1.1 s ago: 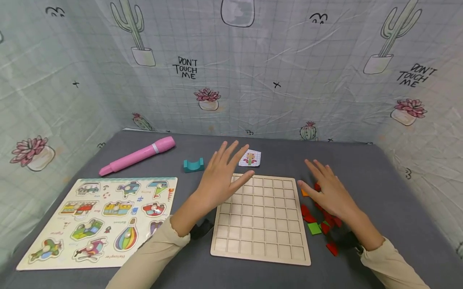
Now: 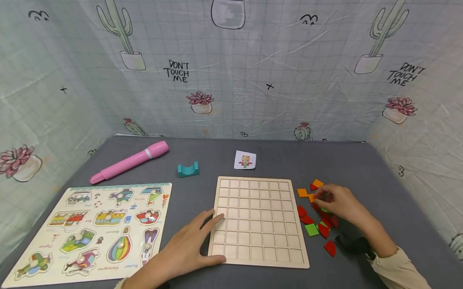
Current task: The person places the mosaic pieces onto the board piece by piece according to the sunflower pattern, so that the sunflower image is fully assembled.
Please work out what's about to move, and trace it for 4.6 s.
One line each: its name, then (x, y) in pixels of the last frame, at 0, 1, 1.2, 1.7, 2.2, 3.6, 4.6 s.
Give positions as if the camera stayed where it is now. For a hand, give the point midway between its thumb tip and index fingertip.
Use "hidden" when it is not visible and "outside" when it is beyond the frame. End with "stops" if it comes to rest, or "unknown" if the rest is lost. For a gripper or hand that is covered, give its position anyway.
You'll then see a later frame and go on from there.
orange square tile: (313, 198) (313, 199) (312, 199) (309, 196) (287, 198) (254, 193) (254, 193)
right hand: (312, 202) (309, 202) (308, 201) (305, 198) (283, 201) (254, 196) (261, 195)

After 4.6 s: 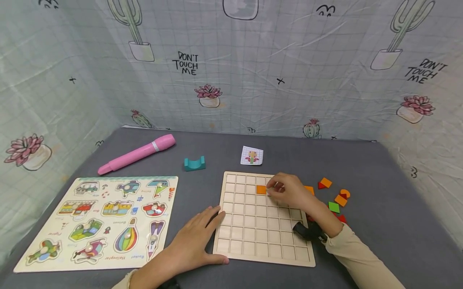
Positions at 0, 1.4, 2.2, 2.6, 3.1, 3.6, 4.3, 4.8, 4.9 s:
red triangle tile: (321, 186) (321, 186) (316, 183) (314, 183) (308, 183) (292, 188) (273, 191) (270, 192) (270, 192)
right hand: (267, 192) (315, 188) (313, 187) (313, 187) (305, 186) (289, 191) (270, 193) stops

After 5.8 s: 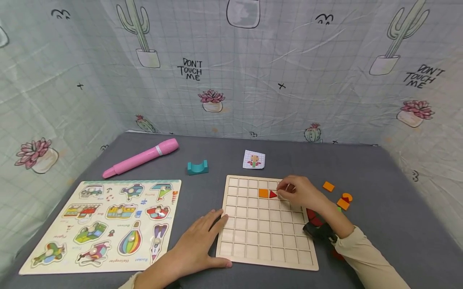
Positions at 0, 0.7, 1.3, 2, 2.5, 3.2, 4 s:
red triangle tile: (326, 211) (326, 211) (324, 209) (321, 207) (318, 208) (314, 204) (279, 195)
right hand: (277, 193) (305, 196) (316, 211) (314, 212) (312, 210) (310, 208) (278, 199)

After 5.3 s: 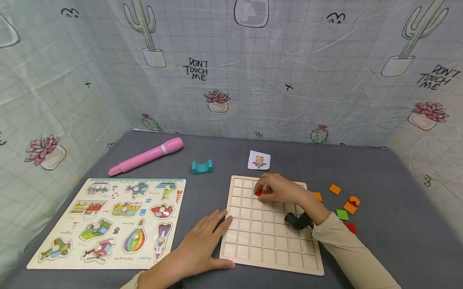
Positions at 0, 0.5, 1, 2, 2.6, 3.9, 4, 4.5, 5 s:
orange round tile: (354, 201) (354, 201) (354, 201) hidden hidden (342, 197) (341, 197) (337, 197) (328, 197)
red triangle tile: (353, 203) (353, 203) (353, 203) (353, 203) (353, 203) (337, 200) (335, 200) (332, 199) hidden
right hand: (256, 197) (256, 198) (266, 198) (317, 195) (342, 192) (339, 201) (338, 200) (335, 198) (326, 199)

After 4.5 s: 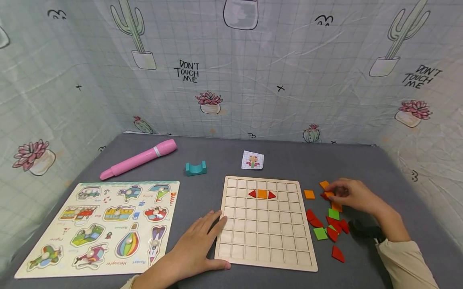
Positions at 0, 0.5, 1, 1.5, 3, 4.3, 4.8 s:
orange round tile: (329, 194) (320, 195) (301, 198) (280, 201) (262, 205) stops
right hand: (328, 196) (318, 197) (299, 202) (277, 204) (261, 209) (292, 198) (303, 195)

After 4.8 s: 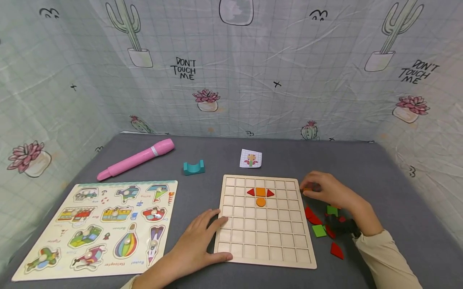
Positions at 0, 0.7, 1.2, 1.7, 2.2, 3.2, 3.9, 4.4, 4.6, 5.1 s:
orange square tile: (307, 191) (306, 192) (300, 192) (285, 201) (277, 205) (271, 204) stops
right hand: (301, 193) (304, 196) (298, 195) (281, 203) (275, 208) (271, 207) (293, 194) (309, 187) (313, 189) (317, 189)

